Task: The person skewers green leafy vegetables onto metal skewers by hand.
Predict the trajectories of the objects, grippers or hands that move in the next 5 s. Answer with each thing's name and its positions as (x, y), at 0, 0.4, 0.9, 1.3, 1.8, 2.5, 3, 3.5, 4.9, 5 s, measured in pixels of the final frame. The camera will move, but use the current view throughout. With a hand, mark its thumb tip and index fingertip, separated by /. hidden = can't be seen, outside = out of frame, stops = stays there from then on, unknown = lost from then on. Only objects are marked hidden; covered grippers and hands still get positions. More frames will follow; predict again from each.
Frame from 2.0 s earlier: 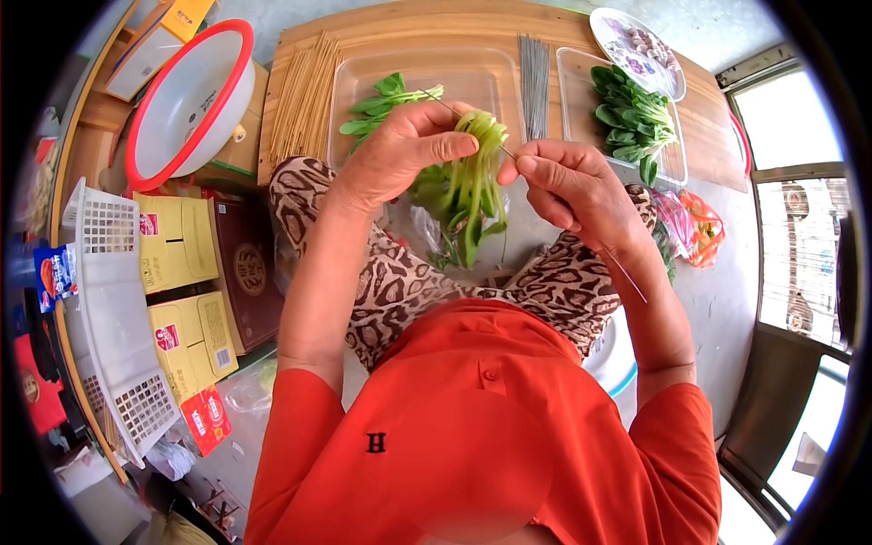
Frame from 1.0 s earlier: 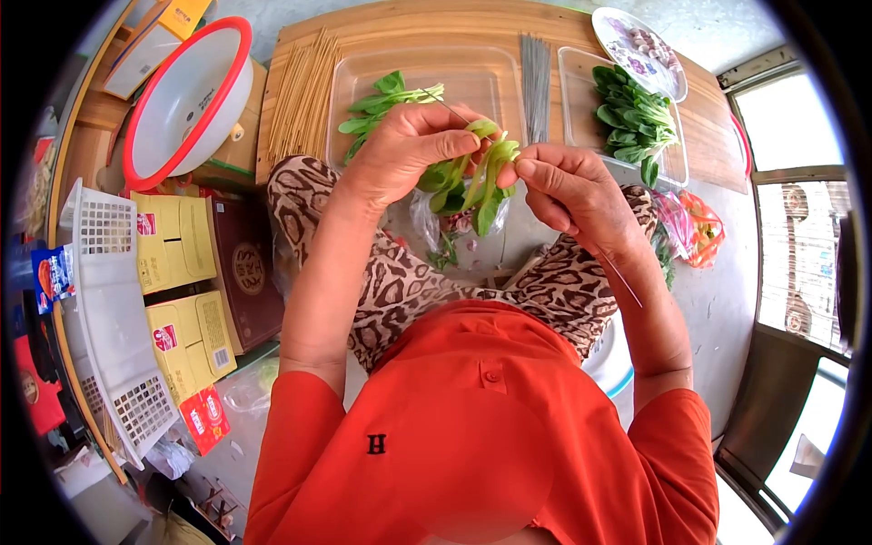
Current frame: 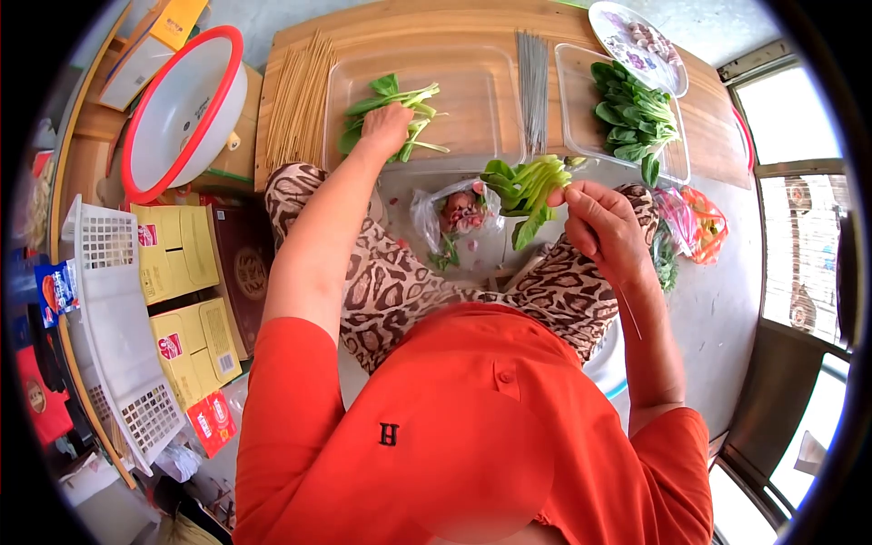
metal skewer threaded with leafy greens: (531, 183) (529, 182) (520, 178) (533, 179) (542, 175) (507, 158) stops
thin bok choy leaf: (428, 147) (428, 147) (428, 147) (455, 128) (468, 111) (482, 102) (484, 108) (482, 107) hidden hidden
slender bok choy leaf: hidden (400, 125) (391, 83) (415, 87) (449, 94) (417, 94) (417, 96) (415, 103) (421, 157) (422, 154)
left hand: (402, 131)/(404, 123) (401, 107)/(399, 103) (402, 86)/(395, 88) (456, 136)/(451, 126) (466, 106)/(463, 100) (462, 92)/(457, 86) (463, 97)/(458, 90) (461, 100)/(453, 95) (426, 102)/(450, 120) (428, 104)/(451, 116)
right hand: (572, 190)/(552, 204) (566, 189)/(546, 204) (556, 181)/(536, 196) (567, 184)/(548, 198) (575, 182)/(554, 194) (541, 169)/(518, 185) stops

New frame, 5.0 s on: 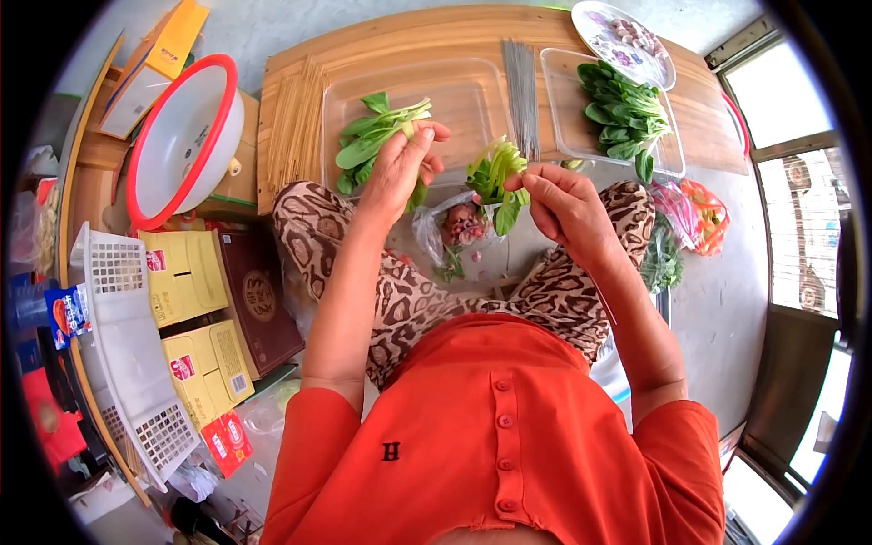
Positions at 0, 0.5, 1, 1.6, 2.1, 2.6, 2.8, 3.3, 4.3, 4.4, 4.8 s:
metal skewer threaded with leafy greens: (499, 170) (492, 173) (480, 175) (474, 176) (470, 179) (466, 179) stops
left hand: (417, 121)/(440, 131) (412, 108)/(444, 112) (400, 116)/(424, 114) (418, 124)/(421, 118) (419, 128)/(418, 117) (410, 128)/(421, 121) (415, 129)/(421, 119) (410, 130)/(420, 121) (405, 132)/(418, 123) (405, 131)/(417, 122) (422, 143)/(432, 134)
right hand: (530, 177)/(510, 190) (523, 182)/(504, 197) (512, 184)/(494, 200) (508, 185)/(489, 202) (504, 190)/(486, 205) (500, 192)/(482, 208) (501, 190)/(482, 209) (497, 194)/(480, 212) (500, 196)/(480, 215) stops

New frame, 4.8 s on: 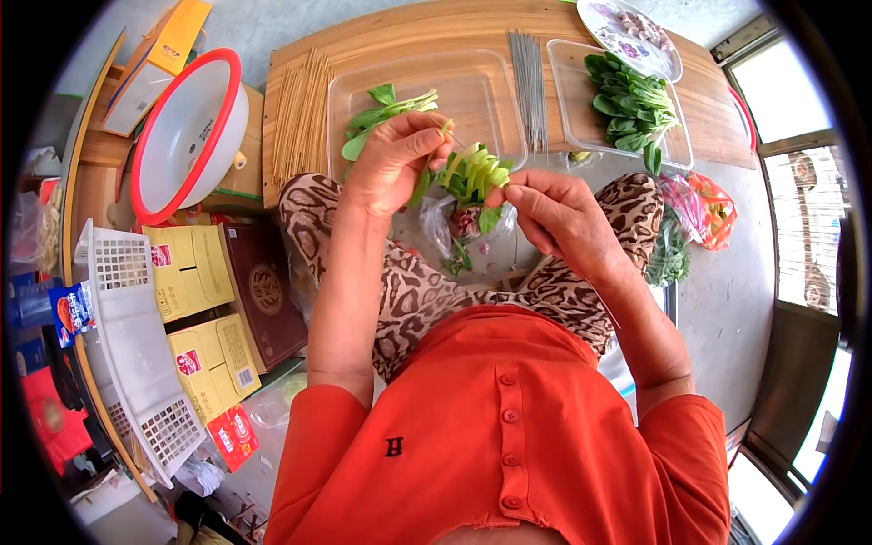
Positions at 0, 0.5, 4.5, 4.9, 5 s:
metal skewer threaded with leafy greens: (474, 173) (523, 171) (476, 162) stops
left hand: (430, 132)/(440, 123) (419, 91)/(426, 88) unknown
right hand: (514, 188)/(495, 209) (560, 181)/(540, 196) (510, 174)/(493, 192) stops

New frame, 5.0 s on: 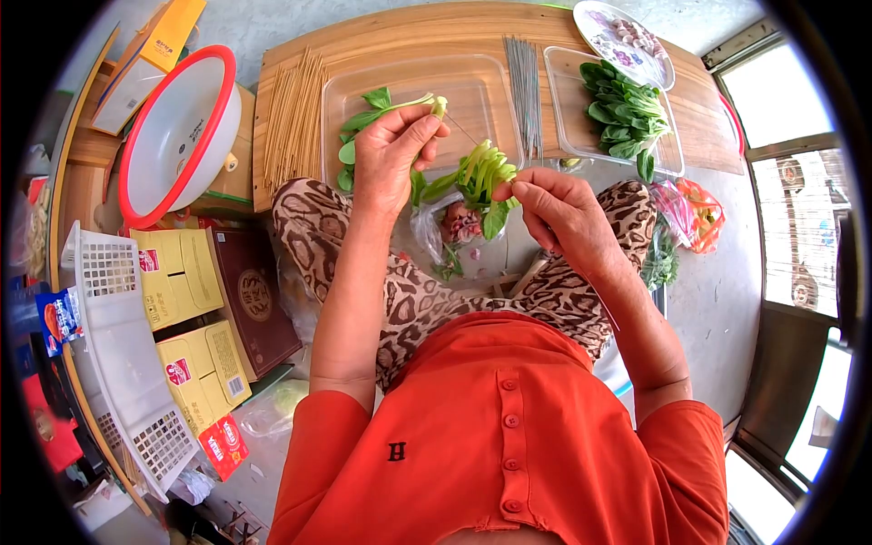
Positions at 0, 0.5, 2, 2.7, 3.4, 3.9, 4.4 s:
metal skewer threaded with leafy greens: (484, 172) (489, 175) (528, 168) (497, 159) (500, 163) (503, 165) (538, 166)
pale-stemmed bok choy leaf: hidden hidden (433, 120) (455, 116) (459, 122) (463, 127) hidden
left hand: (430, 118)/(438, 110) (437, 122)/(447, 116) (434, 111)/(432, 108) (457, 105)/(452, 98) (461, 110)/(457, 103) (464, 120)/(462, 109) (431, 88)/(435, 82)
right hand: (519, 183)/(500, 202) (525, 187)/(505, 206) (561, 183)/(541, 195) (537, 176)/(516, 193) (540, 180)/(516, 195) (544, 184)/(520, 199) (576, 181)/(555, 192)

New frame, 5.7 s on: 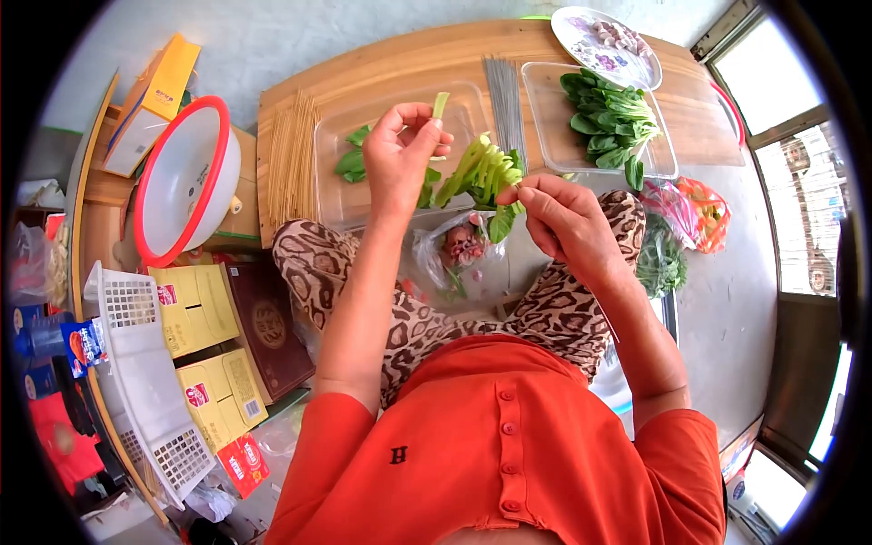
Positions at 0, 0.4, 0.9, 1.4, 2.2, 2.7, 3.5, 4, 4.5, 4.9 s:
metal skewer threaded with leafy greens: (485, 172) (481, 175) (473, 182) (468, 178) (530, 209) (505, 184) (477, 186) (457, 188) (446, 182) (440, 193)
long-stemmed bok choy leaf: (436, 129) (438, 132) (434, 140) (445, 163) hidden hidden hidden hidden hidden hidden
small bok choy leaf: hidden hidden hidden hidden hidden (438, 124) (422, 141) (420, 142) hidden hidden
left hand: (437, 122)/(435, 115) (440, 130)/(436, 117) (436, 136)/(430, 124) (440, 151)/(437, 137) (429, 157)/(430, 154) (439, 125)/(437, 118) (420, 138)/(416, 128) (415, 142)/(412, 132) (418, 158)/(418, 127) (428, 171)/(434, 145)
right hand: (526, 190)/(506, 207) (524, 197)/(500, 213) (517, 202)/(494, 221) (505, 200)/(481, 218) (565, 225)/(546, 238) (543, 204)/(522, 218) unknown

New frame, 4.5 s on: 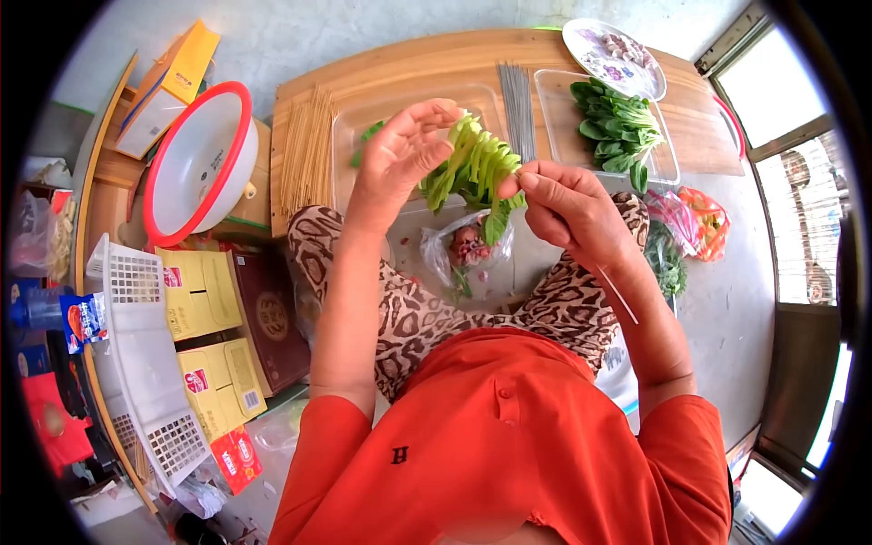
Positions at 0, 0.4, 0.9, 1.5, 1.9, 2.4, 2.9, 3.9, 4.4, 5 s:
metal skewer threaded with leafy greens: (477, 161) (473, 169) (477, 189) (479, 190) (478, 193) (466, 194) (460, 201) (471, 200) (492, 197) (557, 204)
left hand: (453, 138)/(452, 112) (463, 149)/(468, 127) (493, 186)/(491, 167) (462, 157)/(477, 142) (468, 170)/(481, 152) (478, 191)/(485, 163) (478, 195)/(484, 172) (455, 152)/(483, 150) (476, 185)/(492, 159) (408, 155)/(414, 146)
right hand: (527, 174)/(505, 194) (530, 180)/(510, 202) (534, 199)/(519, 225) (536, 192)/(520, 217) (529, 193)/(517, 222) (520, 195)/(501, 217) (513, 195)/(501, 218) (532, 195)/(514, 217) (545, 203)/(531, 224) (603, 216)/(591, 231)

